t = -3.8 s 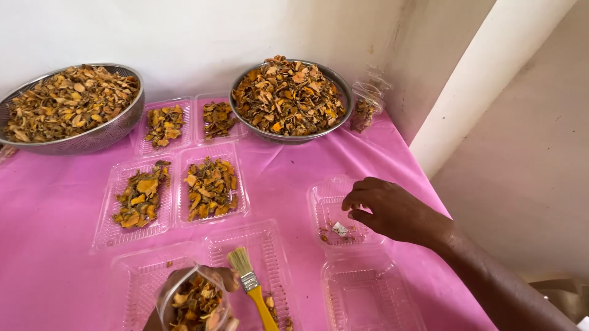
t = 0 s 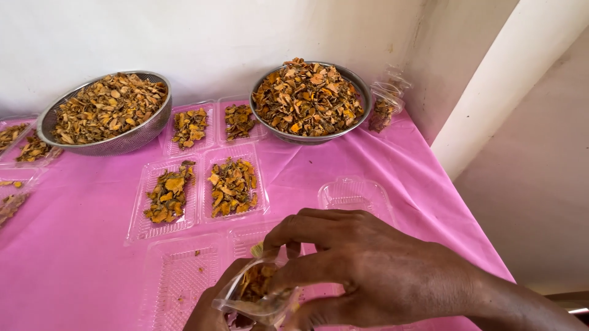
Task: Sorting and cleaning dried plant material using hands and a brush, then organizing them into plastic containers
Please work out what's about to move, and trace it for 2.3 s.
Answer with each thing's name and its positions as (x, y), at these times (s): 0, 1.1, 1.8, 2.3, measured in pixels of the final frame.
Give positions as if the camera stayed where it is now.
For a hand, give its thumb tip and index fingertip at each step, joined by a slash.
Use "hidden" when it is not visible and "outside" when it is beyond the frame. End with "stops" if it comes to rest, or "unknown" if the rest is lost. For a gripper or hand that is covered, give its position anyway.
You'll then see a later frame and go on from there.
clear zip bag of dried slices: (256, 294) (276, 274) (298, 264) (284, 259)
left hand: (285, 304)/(284, 269) (265, 251)/(275, 239) (282, 242)/(286, 227) (299, 263)/(295, 247)
right hand: (285, 309)/(275, 294) (303, 275)/(295, 265) (315, 239)/(312, 241) (311, 240)/(312, 233)

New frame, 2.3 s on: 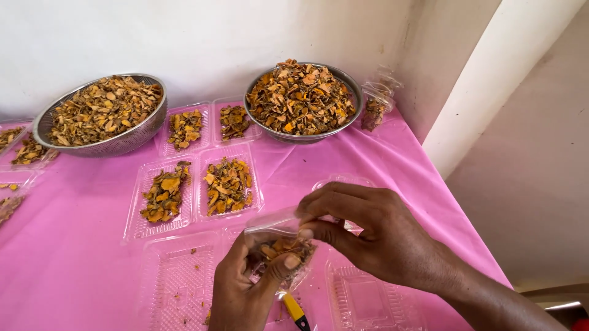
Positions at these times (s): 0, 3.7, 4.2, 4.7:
clear zip bag of dried slices: (279, 250) (402, 111) (396, 114) (396, 114)
small clear clamshell container with white label: (361, 261) (361, 261) (361, 261) (363, 244)
right hand: (304, 230)/(304, 224) (412, 130)/(413, 126) (417, 164)/(431, 178) (398, 255)/(392, 246)

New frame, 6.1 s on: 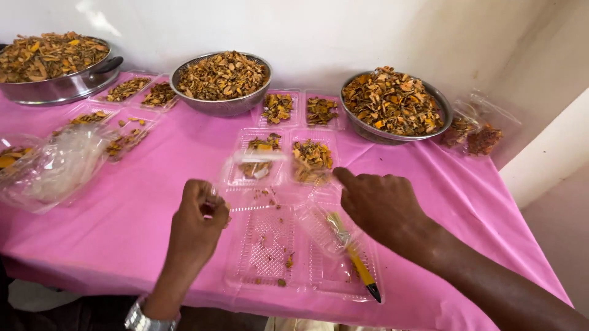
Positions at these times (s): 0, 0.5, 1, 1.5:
small clear clamshell container with white label: (294, 191) (284, 195) (294, 198) (440, 240)
left hand: (225, 209)/(217, 199) (227, 242)/(211, 216) (228, 237)/(210, 208) (238, 240)/(221, 217)
right hand: (345, 192)/(341, 173) (357, 218)/(318, 191) (361, 199)/(339, 184) (503, 261)/(492, 238)

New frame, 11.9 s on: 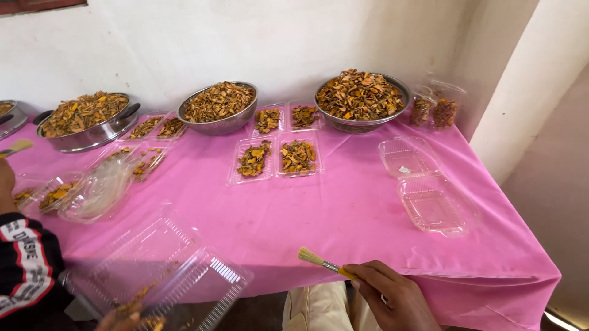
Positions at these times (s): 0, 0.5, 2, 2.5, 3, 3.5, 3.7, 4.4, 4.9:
yellow-handled paintbrush: (341, 270) (343, 283) (433, 233) (417, 229) (398, 233) (392, 162) (380, 152) (367, 165) (358, 137)
large clear clamshell tray with crumbs: (161, 276) (180, 230) (171, 208) stops
clear clamshell tray filled with dried slices: (275, 157) (275, 157) (275, 176) (282, 200) (285, 211) (277, 204) stops
left hand: (135, 311)/(145, 301) (146, 237)/(145, 240) (278, 202)/(284, 195) (287, 235)/(292, 220) (279, 230)/(285, 210) (274, 211)/(291, 187) (275, 195)/(290, 180) (299, 188)/(302, 187) (325, 168)/(327, 170)
right hand: (357, 283)/(346, 267) (360, 294)/(347, 277) (435, 253)/(438, 234) (416, 242)/(419, 230) (400, 256)/(401, 229) (410, 178)/(397, 157) (395, 163)/(386, 149) (374, 162)/(372, 162) (358, 127)/(358, 132)

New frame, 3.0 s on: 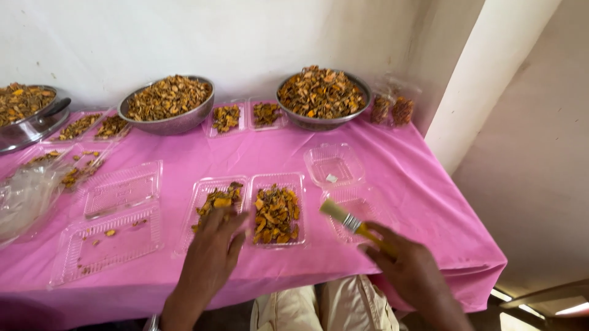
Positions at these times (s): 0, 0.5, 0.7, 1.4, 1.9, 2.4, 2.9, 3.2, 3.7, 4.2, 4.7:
yellow-handled paintbrush: (364, 230) (357, 160) (345, 150) (332, 163) (323, 134) (301, 141) (300, 147) (297, 153) (295, 153) (306, 131) (308, 136)
clear clamshell tray filled with dried slices: (248, 213) (239, 205) stops
dried orange slice: hidden hidden hidden hidden (292, 164) (269, 166) (268, 164) (269, 164) (269, 161) (274, 164) (276, 165)
left hand: (242, 235)/(248, 212) (236, 212)/(254, 186) (237, 196)/(253, 179) (263, 187)/(266, 186) (289, 166)/(292, 168) (271, 160)/(273, 163) (268, 159)/(267, 164) (267, 160)/(267, 166) (268, 156)/(270, 163) (272, 162)/(274, 161) (272, 166)/(275, 162)
right hand: (365, 253)/(366, 226) (374, 176)/(362, 154) (360, 160)/(351, 147) (339, 159)/(338, 159) (323, 123)/(323, 129) (307, 137)/(304, 141) (304, 143)/(304, 145) (303, 149)/(301, 151) (294, 151)/(295, 153) (309, 126)/(309, 130) (310, 139)/(306, 133)

